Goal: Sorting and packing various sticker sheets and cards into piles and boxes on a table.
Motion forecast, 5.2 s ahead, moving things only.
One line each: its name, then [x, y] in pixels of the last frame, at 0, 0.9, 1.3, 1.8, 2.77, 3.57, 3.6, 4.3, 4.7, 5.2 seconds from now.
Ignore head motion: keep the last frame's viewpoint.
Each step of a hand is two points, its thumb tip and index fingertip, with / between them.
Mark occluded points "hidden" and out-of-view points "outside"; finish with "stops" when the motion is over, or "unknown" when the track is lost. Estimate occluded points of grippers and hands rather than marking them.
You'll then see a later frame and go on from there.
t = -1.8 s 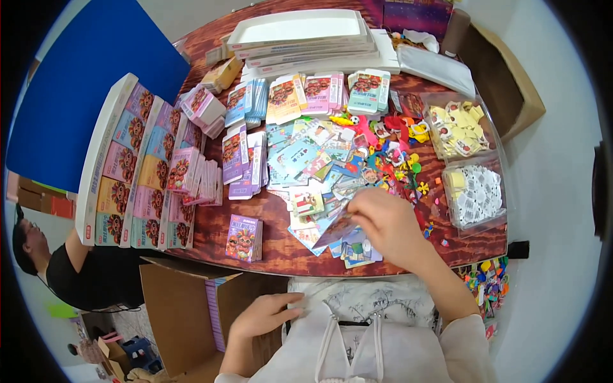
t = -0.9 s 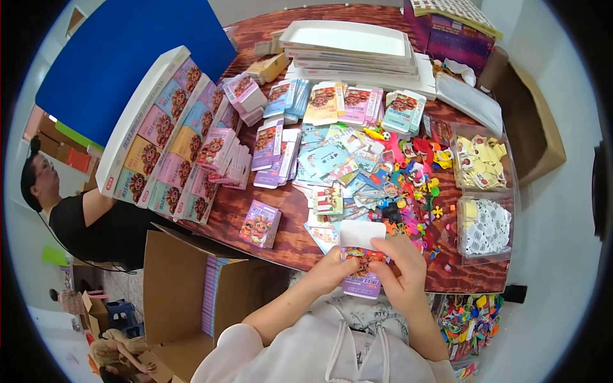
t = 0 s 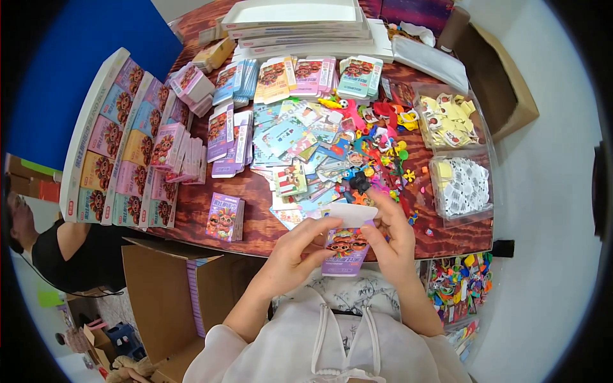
purple cartoon card box: [346, 247] [334, 254] [331, 216] [285, 214] [312, 233] [280, 219] [286, 218] [282, 202] [281, 201] [285, 210]
blue and green picture card: [335, 225] [335, 225] [335, 226] [335, 228] [325, 211] [324, 217] [331, 218] hidden hidden hidden
left hand: [330, 254]/[338, 221] [320, 255]/[328, 216] [319, 245]/[308, 193] [308, 244]/[284, 201] [311, 250]/[306, 207] [309, 239]/[281, 197] [311, 241]/[284, 197] [298, 220]/[283, 184] [296, 218]/[283, 182] [302, 228]/[282, 187]
right hand: [364, 229]/[364, 210] [353, 241]/[346, 228] [358, 210]/[353, 197] [345, 239]/[344, 213] [332, 221]/[336, 211] [327, 218]/[331, 201] [329, 221]/[332, 206] [439, 275]/[452, 263] [439, 273]/[451, 261] [441, 266]/[451, 266]

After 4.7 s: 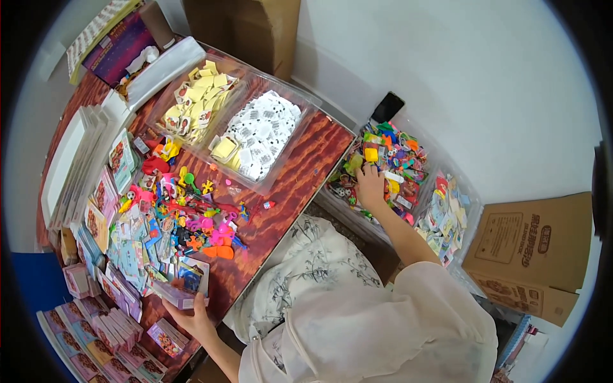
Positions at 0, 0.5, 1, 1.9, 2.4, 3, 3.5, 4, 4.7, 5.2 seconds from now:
purple cartoon card box: [175, 295] [179, 301] [186, 296] [210, 289] [196, 287] [192, 287] [202, 287] [202, 291] [200, 290] [184, 290]
handful of colorful plastic toys: hidden hidden hidden [380, 174] [395, 175] [425, 166] [327, 136] [164, 185] [163, 191] [163, 191]
left hand: [195, 294]/[163, 283] [201, 298]/[162, 290] [210, 295]/[171, 283] [238, 287]/[191, 271] [225, 286]/[182, 270] [221, 286]/[175, 272] [226, 289]/[182, 278] [222, 295]/[178, 285] [217, 299]/[177, 285] [208, 294]/[172, 294]
right hand: [360, 185]/[357, 168] [353, 180]/[363, 170] [356, 173]/[362, 161] [376, 182]/[376, 172] [389, 178]/[390, 170] [427, 158]/[428, 154] [340, 123]/[329, 103] [175, 189]/[167, 179] [201, 182]/[190, 182] [155, 201]/[153, 200]

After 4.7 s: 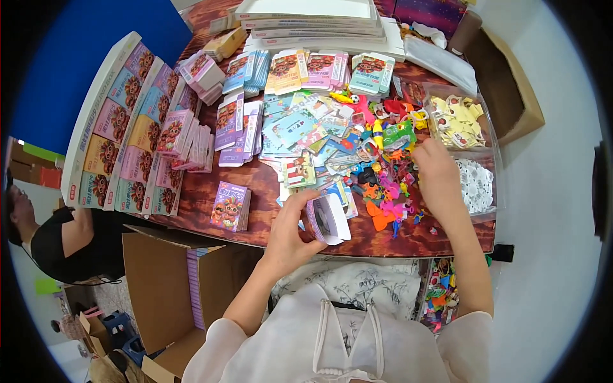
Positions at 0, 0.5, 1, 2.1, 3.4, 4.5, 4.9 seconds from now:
purple cartoon card box: [327, 219] [312, 203] [322, 214] [325, 218] [337, 207] [347, 213] [333, 206]
small orange toy: [372, 191] [372, 191] [366, 190] [343, 203] hidden hidden hidden
left hand: [325, 238]/[317, 196] [325, 228]/[296, 193] [329, 239]/[304, 201] [333, 236]/[316, 197] [336, 224]/[325, 186] [352, 233]/[337, 193] [344, 228]/[326, 186]
right hand: [421, 167]/[417, 158] [428, 152]/[419, 146] [372, 197]/[375, 185] [347, 214]/[348, 203] [357, 217]/[352, 210] [450, 174]/[454, 174] [431, 161]/[432, 162]

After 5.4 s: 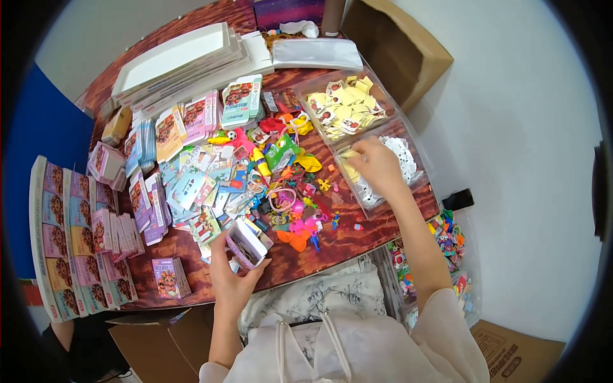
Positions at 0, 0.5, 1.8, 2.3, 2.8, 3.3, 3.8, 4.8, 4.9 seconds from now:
purple cartoon card box: [245, 244] [246, 244] [253, 249] [253, 249] [252, 248] [247, 251] [258, 246] [221, 259] [229, 265]
small white cartoon sticker: hidden [381, 153] [372, 174] [395, 172] [381, 174] [389, 163] [380, 161] hidden hidden
right hand: [356, 155]/[357, 149] [370, 156]/[376, 162] [369, 183]/[373, 173] [390, 180]/[394, 175] [377, 181]/[383, 171] [387, 172]/[384, 166] [377, 168]/[374, 160] [261, 263]/[256, 247] [271, 253]/[270, 232]

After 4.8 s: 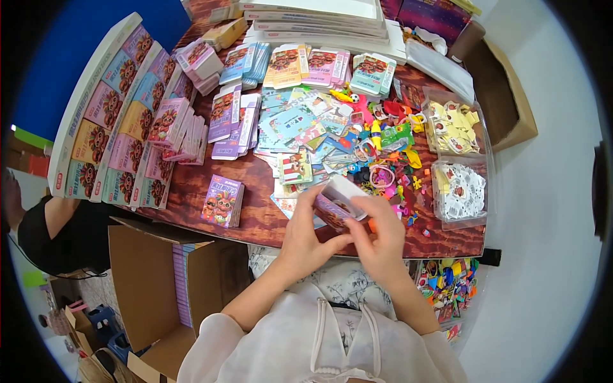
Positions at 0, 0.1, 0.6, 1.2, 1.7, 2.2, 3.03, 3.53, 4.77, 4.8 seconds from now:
purple cartoon card box: [339, 204] [349, 213] [360, 244] [360, 243] [349, 247] [304, 221] [196, 194] stops
purple cartoon card box: [224, 113] [224, 113] [224, 113] [224, 113] [224, 113] [224, 113] [224, 113] [228, 102] [328, 252] [326, 250]
left hand: [348, 231]/[317, 189] [348, 241]/[327, 192] [338, 258]/[349, 229] [346, 253]/[342, 205] [340, 249]/[348, 215] [308, 244]/[288, 192] [253, 150]/[216, 118] [250, 102]/[218, 93] [332, 281]/[342, 238] [330, 282]/[340, 240]
right hand: [344, 226]/[351, 208] [360, 221]/[372, 200] [370, 253]/[372, 238] [369, 224]/[369, 220] [366, 237]/[361, 227] [323, 225]/[320, 201] [312, 234]/[305, 224] [327, 239]/[322, 230] [335, 252]/[339, 243] [335, 252]/[340, 244]

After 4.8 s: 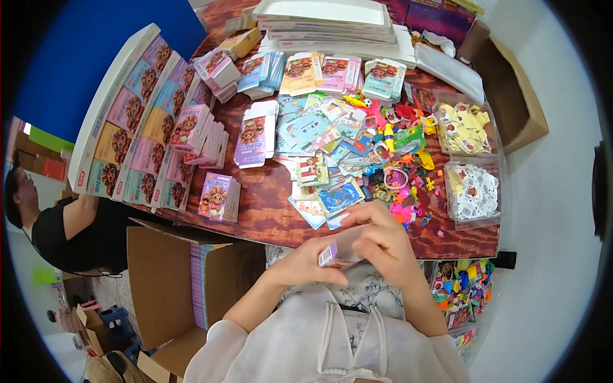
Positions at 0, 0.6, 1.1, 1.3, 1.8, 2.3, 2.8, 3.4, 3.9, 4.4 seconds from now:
purple cartoon card box: [341, 249] [343, 242] [359, 228] [357, 237] [355, 247] [349, 250] [351, 252] [356, 251] [359, 246] [361, 246]
left hand: [344, 281]/[355, 241] [324, 236]/[354, 227] [342, 238]/[342, 209] [338, 244]/[341, 213] [339, 252]/[344, 213] [339, 256]/[351, 224] [339, 254]/[353, 220] [342, 259]/[354, 215] [346, 252]/[352, 219] [349, 251]/[353, 220]
right hand: [349, 250]/[354, 243] [355, 233]/[351, 224] [370, 215]/[373, 200] [375, 219]/[377, 205] [365, 228]/[364, 221] [367, 246]/[357, 234] [366, 233]/[363, 224] [370, 221]/[372, 221] [369, 220]/[366, 218] [370, 221]/[371, 219]

